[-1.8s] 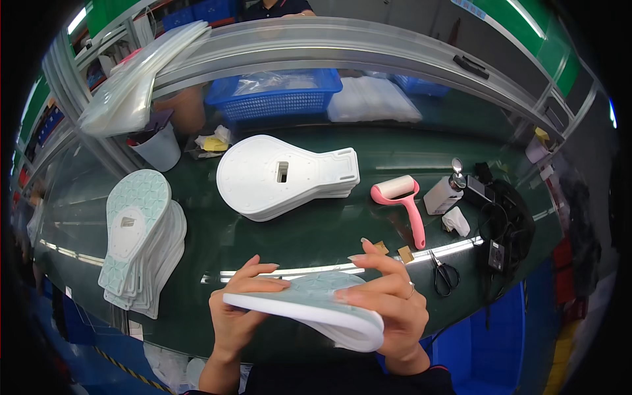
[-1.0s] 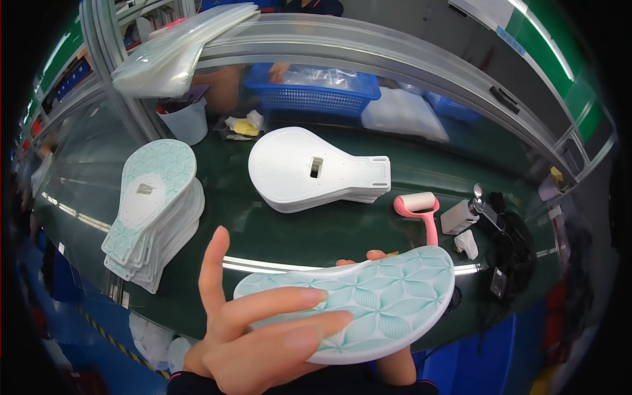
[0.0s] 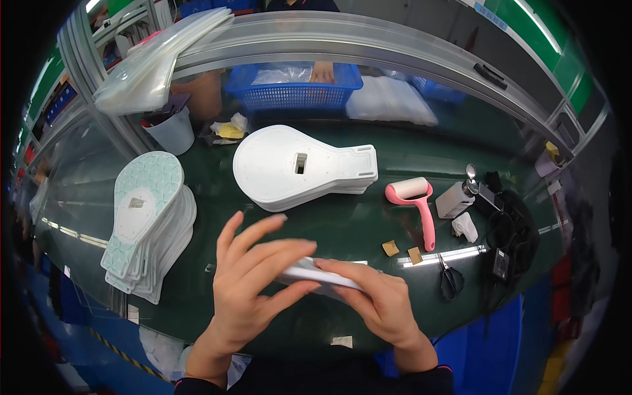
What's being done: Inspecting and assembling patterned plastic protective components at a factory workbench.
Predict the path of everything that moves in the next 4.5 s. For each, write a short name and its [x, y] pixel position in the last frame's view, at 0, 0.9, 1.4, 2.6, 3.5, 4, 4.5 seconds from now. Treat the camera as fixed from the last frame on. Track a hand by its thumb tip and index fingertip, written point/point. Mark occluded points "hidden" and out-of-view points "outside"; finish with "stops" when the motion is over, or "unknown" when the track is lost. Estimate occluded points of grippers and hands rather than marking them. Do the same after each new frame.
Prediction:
white plastic plate with teal leaf pattern: [318, 278] [352, 275] [326, 287] [313, 306] stops
black-handled scissors: [449, 277] [446, 275] [461, 281] [394, 334] [395, 338] stops
left hand: [303, 278]/[298, 249] [306, 299]/[300, 291] [325, 326]/[313, 314] [320, 355]/[313, 336] [322, 356]/[318, 338] stops
right hand: [339, 286]/[336, 257] [451, 286]/[457, 275] [456, 296]/[468, 264] [396, 349]/[393, 323] [396, 350]/[391, 327] [401, 353]/[398, 328] [399, 354]/[393, 330]

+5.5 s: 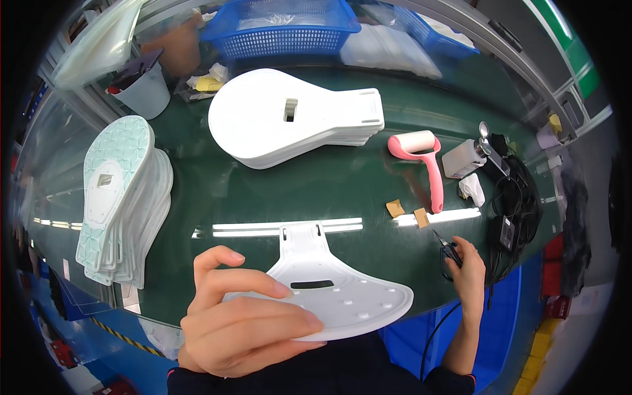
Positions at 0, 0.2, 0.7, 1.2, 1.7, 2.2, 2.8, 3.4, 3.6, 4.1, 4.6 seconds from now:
white plastic plate with teal leaf pattern: [316, 286] [315, 283] [260, 155] [279, 111] [278, 100] stops
white plastic plate with teal leaf pattern: [109, 180] [109, 180] [109, 180] [109, 180] [109, 180] [100, 158] [383, 202] [425, 248] [425, 249] [397, 248] [417, 245]
left hand: [317, 342]/[301, 324] [313, 331]/[296, 314] [149, 160]/[150, 142] [213, 114]/[212, 103] [170, 143]/[144, 111] [67, 201]/[73, 180] [279, 255]/[217, 157] [276, 360]/[287, 284] [261, 372]/[285, 296] [262, 304]/[265, 201] [226, 379]/[271, 256]
right hand: [450, 262]/[459, 237] [437, 252]/[450, 220] [362, 220]/[361, 170] [358, 109]/[373, 85] [372, 145]/[387, 108] [304, 279]/[292, 232] [501, 277]/[407, 198] [476, 303]/[507, 204] [509, 290]/[498, 200] [503, 247]/[471, 194] [475, 319]/[494, 214]

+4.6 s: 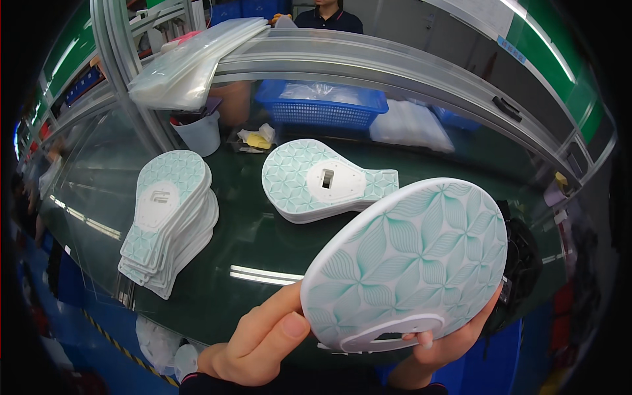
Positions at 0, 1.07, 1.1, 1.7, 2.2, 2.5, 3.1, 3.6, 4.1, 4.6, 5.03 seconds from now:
white plastic plate with teal leaf pattern: [405, 272] [398, 280] [398, 280] [396, 280] [393, 276] [393, 277] [357, 267] [347, 267] [347, 258] [355, 267] [420, 219]
left hand: [297, 325]/[322, 273] [265, 328]/[277, 280] [265, 329]/[278, 281] unknown
right hand: [449, 331]/[474, 265] [502, 304]/[445, 258] [502, 304]/[446, 258] [495, 305]/[448, 259] [484, 297]/[438, 250] [482, 291]/[436, 246] [491, 288]/[437, 245] [422, 317]/[391, 279] [473, 273]/[412, 247] [482, 288]/[409, 253] [527, 203]/[458, 166]

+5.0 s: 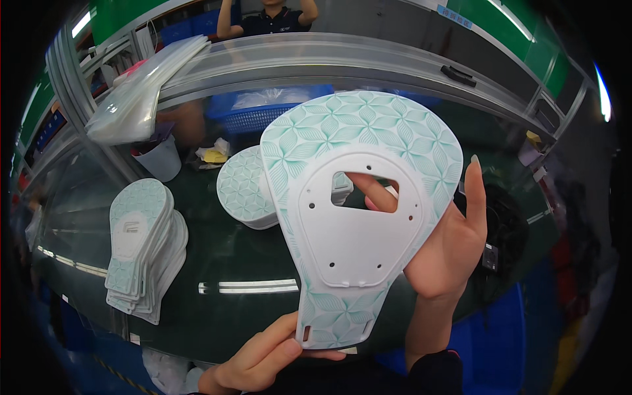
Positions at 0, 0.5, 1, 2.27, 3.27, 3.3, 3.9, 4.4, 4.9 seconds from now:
white plastic plate with teal leaf pattern: [357, 202] [350, 210] [351, 214] [308, 256] [354, 205] [354, 205] [323, 274] [316, 296] [307, 298]
left hand: [304, 346]/[327, 309] [291, 347]/[315, 313] [318, 353]/[328, 308] [239, 282]/[286, 255] [337, 369]/[315, 297] [336, 364]/[309, 297] [288, 300]/[274, 279] [296, 322]/[294, 315] [307, 331]/[234, 255]
right hand: [481, 163]/[393, 140] [469, 154]/[386, 124] [420, 190]/[376, 149] [383, 288]/[370, 243] [466, 172]/[390, 122] [469, 172]/[391, 122] [374, 291]/[348, 250] [354, 331]/[364, 258] [354, 308]/[367, 275]

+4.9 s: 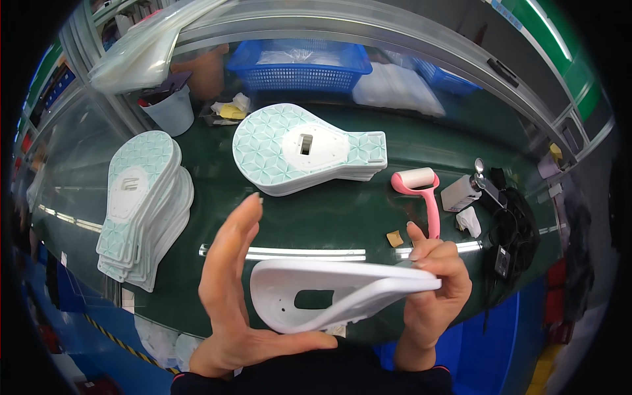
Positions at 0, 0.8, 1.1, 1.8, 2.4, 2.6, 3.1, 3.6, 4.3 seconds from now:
white plastic plate with teal leaf pattern: [336, 291] [351, 294] [352, 282] [373, 287] [364, 267] [363, 281] [364, 266] [332, 286] [337, 281]
left hand: [335, 333]/[258, 237] [348, 334]/[343, 301] [321, 308]/[330, 273] [303, 301]/[284, 278] [301, 285]/[291, 266] [325, 313]/[320, 302] [305, 285]/[302, 267] [308, 277]/[303, 260] [339, 322]/[286, 276]
right hand: [389, 308]/[409, 271] [397, 279]/[405, 263] [360, 305]/[399, 259] [379, 321]/[415, 262] [377, 296]/[401, 242] [388, 287]/[395, 229] [381, 292]/[409, 246] [354, 318]/[368, 298] [371, 283]/[355, 229]

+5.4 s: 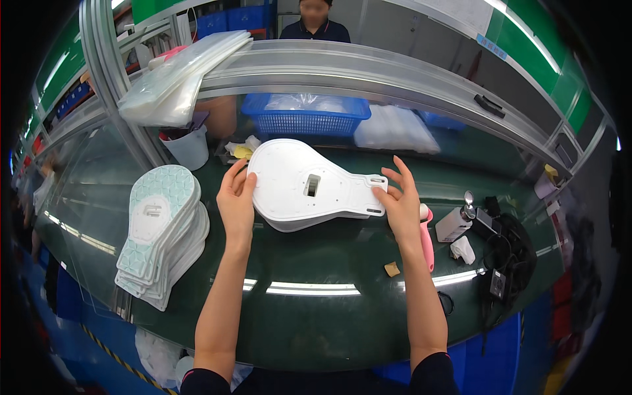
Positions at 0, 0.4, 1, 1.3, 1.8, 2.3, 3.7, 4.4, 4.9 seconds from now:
white plastic plate with teal leaf pattern: [155, 209] [155, 209] [152, 213] [165, 203] [358, 273] [376, 266] [358, 276] [361, 283] [346, 282]
left hand: [253, 175]/[245, 163] [268, 184]/[252, 171] [185, 205]/[176, 192] [142, 218]/[139, 208] [331, 331]/[337, 303] [310, 318]/[299, 269] [256, 315]/[268, 295] [257, 327]/[267, 309] [288, 266]/[288, 238]
right hand: [376, 194]/[392, 164] [369, 180]/[382, 161] [356, 240]/[365, 210] [329, 288]/[327, 259] [361, 358]/[350, 284] [468, 289]/[434, 248] [460, 290]/[429, 254] [462, 292]/[432, 257] [449, 292]/[423, 260]

